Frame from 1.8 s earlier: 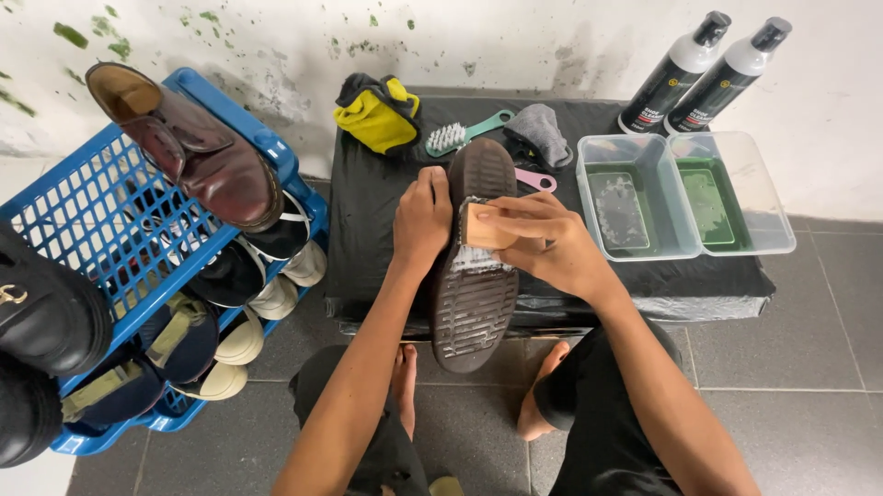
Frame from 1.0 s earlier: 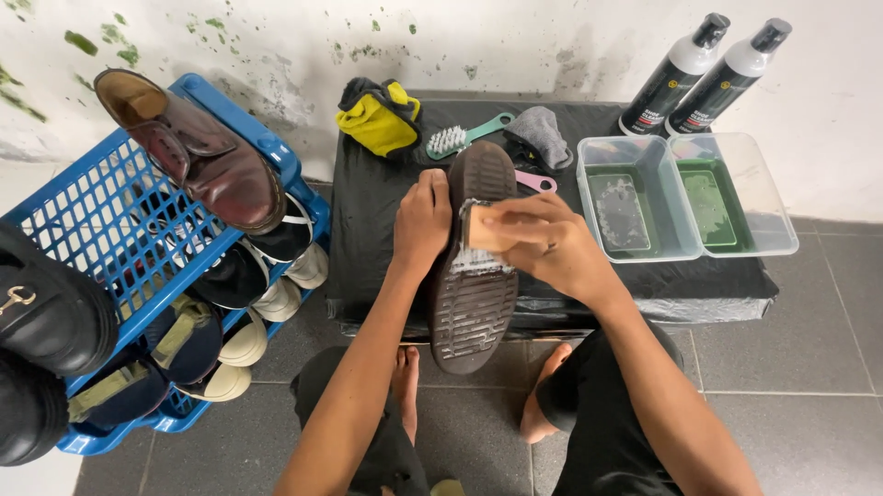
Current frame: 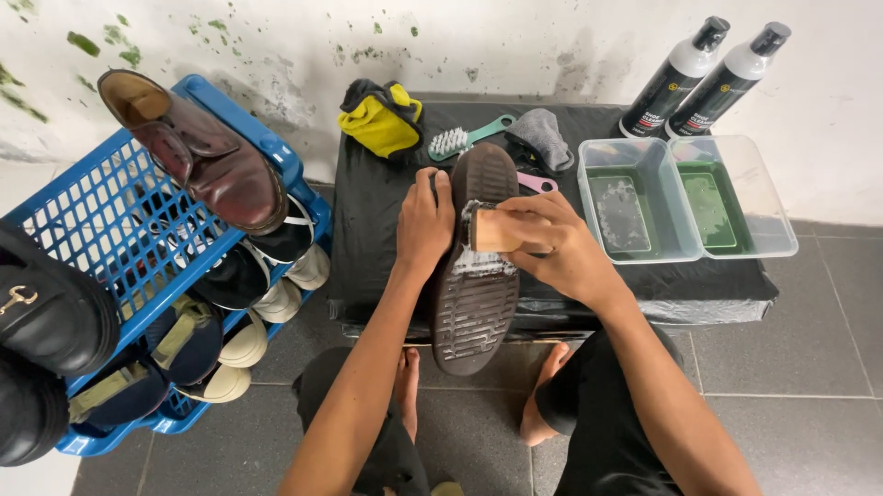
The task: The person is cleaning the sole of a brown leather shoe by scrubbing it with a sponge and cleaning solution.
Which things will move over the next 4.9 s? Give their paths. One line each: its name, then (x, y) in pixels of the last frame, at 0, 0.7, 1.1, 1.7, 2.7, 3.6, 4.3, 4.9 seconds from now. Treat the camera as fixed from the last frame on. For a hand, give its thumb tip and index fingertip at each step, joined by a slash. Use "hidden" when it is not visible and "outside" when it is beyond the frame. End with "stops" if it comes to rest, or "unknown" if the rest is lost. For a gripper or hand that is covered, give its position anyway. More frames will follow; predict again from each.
left hand: (440, 176)/(436, 173) (439, 176)/(440, 180) (439, 178)/(440, 181) (441, 177)/(441, 179) (441, 182)/(439, 178) (436, 180)/(438, 190) stops
right hand: (504, 252)/(492, 222) (509, 258)/(493, 242) (519, 249)/(499, 235) (511, 253)/(494, 234) (508, 256)/(486, 241) (501, 252)/(486, 220) (507, 255)/(490, 230) (505, 263)/(485, 245)

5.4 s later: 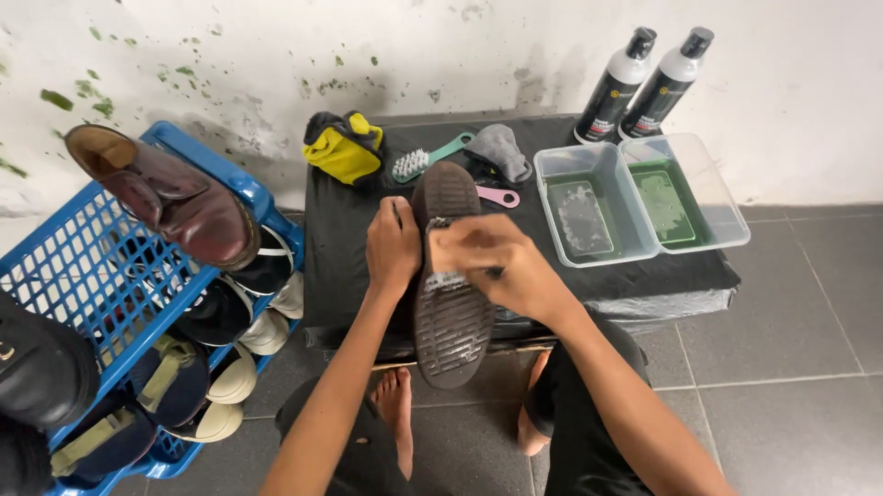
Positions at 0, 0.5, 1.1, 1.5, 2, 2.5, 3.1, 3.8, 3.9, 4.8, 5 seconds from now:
tan wooden block scrub brush: (453, 249) (458, 242) (459, 244) (458, 245) (454, 248) (450, 253) (442, 261) (456, 258) (460, 259) (448, 255) (440, 276)
left hand: (401, 201)/(407, 208) (413, 194)/(415, 206) (412, 211)/(405, 192) (425, 235)/(404, 192) (428, 246)/(404, 194) (428, 246)/(404, 196) (411, 233)/(400, 199) stops
right hand: (462, 269)/(441, 258) (467, 264)/(449, 241) (469, 269)/(451, 252) (471, 267)/(451, 246) (466, 276)/(453, 256) (441, 280)/(438, 231) (431, 275)/(429, 244) (446, 278)/(445, 247) (447, 281)/(449, 251) (430, 262)/(439, 231) (415, 291)/(425, 256)

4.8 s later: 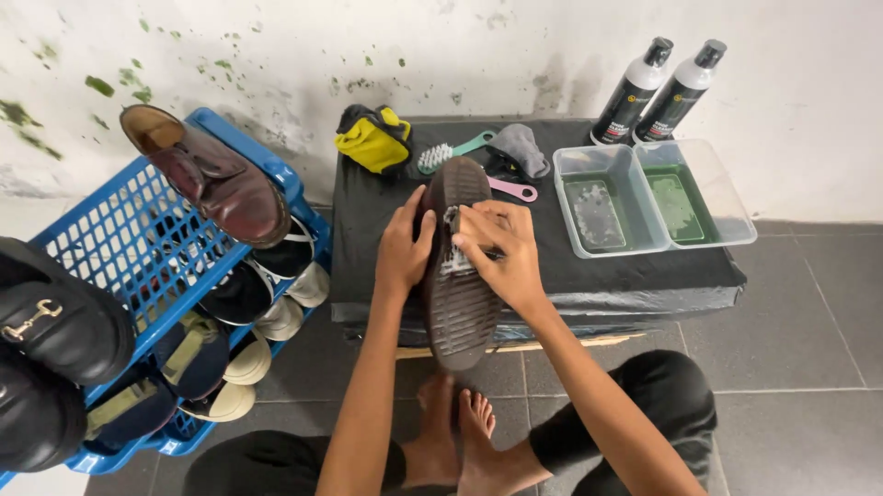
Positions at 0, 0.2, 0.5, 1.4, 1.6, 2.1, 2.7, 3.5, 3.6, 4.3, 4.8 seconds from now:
tan wooden block scrub brush: (473, 231) (465, 250) (467, 235) (468, 256) (465, 227) (460, 240) (459, 255) (457, 245) (455, 256) (464, 235) (463, 253)
right hand: (456, 237)/(466, 208) (440, 264)/(452, 231) (448, 245)/(455, 218) (448, 250)/(458, 227) (435, 257)/(449, 230) (432, 261)/(449, 234) (436, 274)/(442, 248) (448, 269)/(441, 258) (445, 281)/(438, 262) (460, 249)/(449, 238) (450, 282)/(448, 273)

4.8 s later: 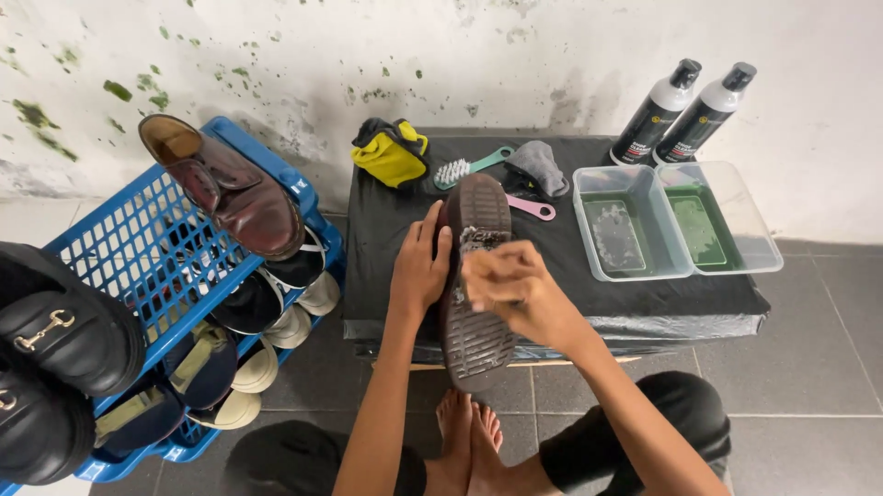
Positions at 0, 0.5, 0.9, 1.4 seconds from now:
right hand: (468, 308)/(467, 299) (475, 308)/(473, 293) (476, 298)/(470, 275) (466, 297)/(461, 273)

